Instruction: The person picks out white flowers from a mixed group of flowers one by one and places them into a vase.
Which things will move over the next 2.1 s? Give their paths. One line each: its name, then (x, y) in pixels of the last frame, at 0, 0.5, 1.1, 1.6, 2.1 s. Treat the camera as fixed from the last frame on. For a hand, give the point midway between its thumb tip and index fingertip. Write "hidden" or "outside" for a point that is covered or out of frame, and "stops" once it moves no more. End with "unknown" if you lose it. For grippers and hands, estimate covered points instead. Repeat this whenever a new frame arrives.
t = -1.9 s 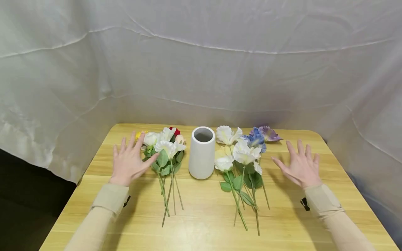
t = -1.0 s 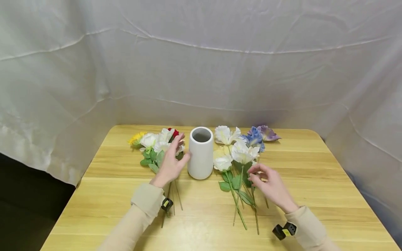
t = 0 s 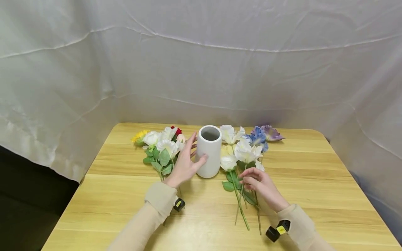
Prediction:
white iris flower: (247, 153) (252, 149) (253, 127) (259, 89) (287, 60)
right hand: (244, 176) (248, 169) (252, 146) (254, 113) (261, 85)

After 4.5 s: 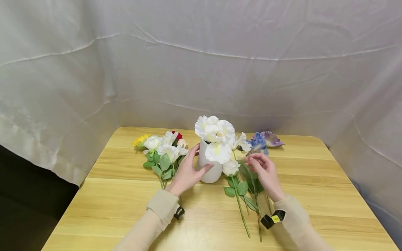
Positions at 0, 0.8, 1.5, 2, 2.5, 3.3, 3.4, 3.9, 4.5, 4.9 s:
white iris flower: (215, 136) (215, 136) (215, 136) (215, 136) (215, 136) (212, 127) (212, 126) (212, 127) (211, 124) (208, 122)
white rose with leafy stem: (231, 168) (231, 168) (231, 168) (236, 160) (249, 145) (290, 116) (294, 114) (302, 110) (312, 115) (294, 110)
left hand: (208, 153) (208, 153) (209, 153) (209, 153) (203, 154) (219, 148) (219, 143) (214, 144) (223, 140) (218, 135)
right hand: (251, 158) (235, 186) (231, 185) (236, 180) (246, 164) (272, 132) (274, 130) (277, 120) (283, 124) (267, 122)

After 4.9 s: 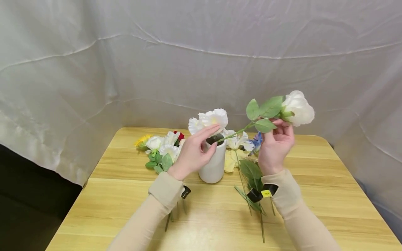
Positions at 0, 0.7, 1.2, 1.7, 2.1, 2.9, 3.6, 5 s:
white rose with leafy stem: (297, 109) (255, 111) (247, 122) stops
white iris flower: (171, 152) (171, 152) (171, 152) (171, 152) (171, 152) (171, 152) (172, 152) (168, 138)
left hand: (219, 135) (215, 136) (212, 139) (195, 152) (183, 160) (176, 174) (180, 176) (176, 155)
right hand: (269, 122) (240, 128) (230, 141) (232, 152) (228, 164) (208, 181) (206, 185) (227, 168)

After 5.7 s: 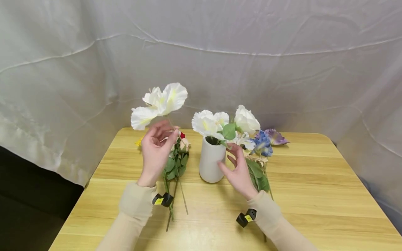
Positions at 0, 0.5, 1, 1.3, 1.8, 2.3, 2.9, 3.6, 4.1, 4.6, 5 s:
white iris flower: (160, 105) (161, 88) (172, 101) (176, 110) (180, 116) (184, 115) (185, 120) (192, 120) (196, 114) (198, 116) (196, 118)
left hand: (176, 128) (182, 113) (191, 124) (195, 129) (199, 131) (202, 136) (199, 131) (202, 136) (206, 129) (205, 133) (203, 135)

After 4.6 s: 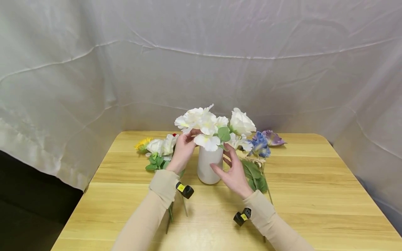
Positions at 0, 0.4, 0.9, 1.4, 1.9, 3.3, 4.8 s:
white iris flower: (193, 119) (191, 120) (209, 112) stops
left hand: (203, 135) (201, 137) (200, 144) (204, 142) (204, 142) (166, 168) (168, 182)
right hand: (219, 153) (219, 154) (218, 154) (222, 157) (223, 160) (199, 173) (187, 175)

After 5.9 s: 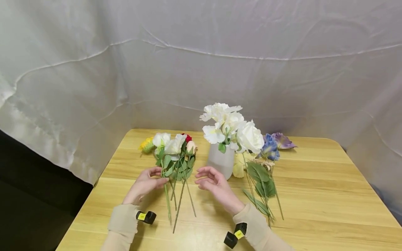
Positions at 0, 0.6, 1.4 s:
white rose with leafy stem: (161, 140) (151, 120) (150, 96)
left hand: (167, 176) (161, 161) (173, 143)
right hand: (199, 177) (206, 177) (210, 163)

